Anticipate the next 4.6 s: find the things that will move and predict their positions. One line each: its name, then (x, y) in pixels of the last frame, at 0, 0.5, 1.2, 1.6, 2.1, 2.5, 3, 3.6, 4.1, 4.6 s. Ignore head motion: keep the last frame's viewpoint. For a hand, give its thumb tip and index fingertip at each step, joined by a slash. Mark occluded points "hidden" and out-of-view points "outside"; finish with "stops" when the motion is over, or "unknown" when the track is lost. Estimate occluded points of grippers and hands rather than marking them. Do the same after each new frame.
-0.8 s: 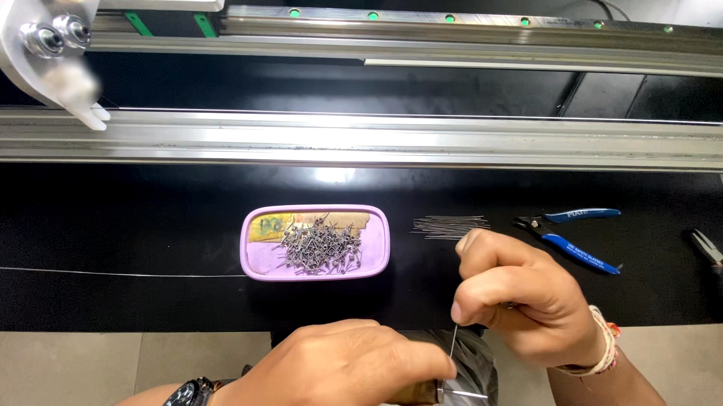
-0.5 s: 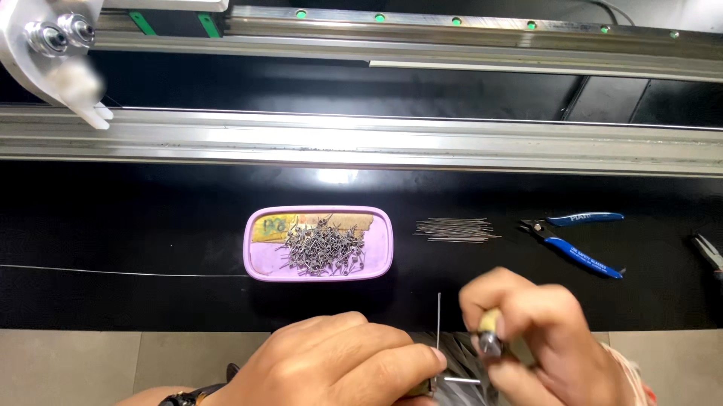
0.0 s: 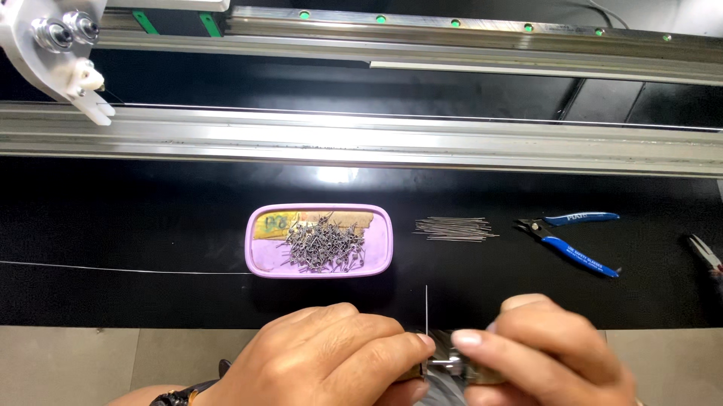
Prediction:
wooden-handled mandrel with steel pin: (411, 370) (412, 372) hidden hidden hidden (348, 297) (338, 297) (413, 373) (413, 372) (406, 364)
yellowish winding tool with metal tip: (472, 368) (460, 370) (458, 349) (453, 337) (457, 336) (495, 261) (508, 257) (500, 297) (490, 346) (458, 356)
short metal wire: hidden hidden hidden hidden hidden hidden hidden (460, 316) (429, 311) (431, 311)
left hand: (423, 379)/(423, 340) (430, 390)/(421, 346) (422, 350)/(420, 328) (412, 329)/(410, 312) (414, 333)/(412, 319) (362, 301)/(375, 298) (337, 295)/(352, 253) (427, 404)/(443, 334) (429, 385)/(426, 345) (421, 378)/(421, 334)
right hand: (478, 360)/(472, 333) (471, 405)/(461, 348) (501, 350)/(446, 345) (468, 332)/(453, 343) (471, 360)/(448, 314) (482, 274)/(475, 254) (477, 238)/(471, 233) (488, 305)/(454, 313) (491, 363)/(507, 353) (467, 388)/(479, 346)

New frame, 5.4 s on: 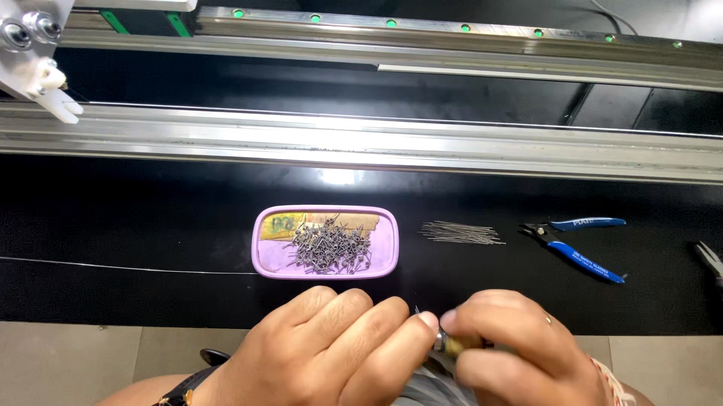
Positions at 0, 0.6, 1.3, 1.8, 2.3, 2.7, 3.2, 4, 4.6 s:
wooden-handled mandrel with steel pin: hidden hidden (411, 322) (294, 274) (371, 328) (416, 365) (434, 392) (415, 366) hidden
yellowish winding tool with metal tip: (459, 344) (466, 342) (465, 323) (501, 288) (532, 259) hidden hidden (469, 364) (452, 348)
short metal wire: (417, 310) (436, 309) (418, 315) hidden hidden hidden hidden hidden hidden
short metal wire: hidden hidden hidden hidden hidden (467, 333) (462, 338) (438, 316) (429, 309)
left hand: (418, 326)/(413, 319) (428, 323)/(419, 313) (402, 330)/(400, 313) (286, 276)/(346, 242) (391, 345)/(397, 287) (431, 398)/(442, 325) (439, 402)/(455, 373) (430, 381)/(428, 334) (420, 336)/(426, 328)
right hand: (478, 384)/(459, 376) (481, 351)/(457, 330) (468, 348)/(464, 288) (475, 249)/(473, 228) (492, 237)/(483, 230) (493, 285)/(486, 288) (486, 306)/(464, 316) (471, 390)/(474, 331) (467, 366)/(475, 336)

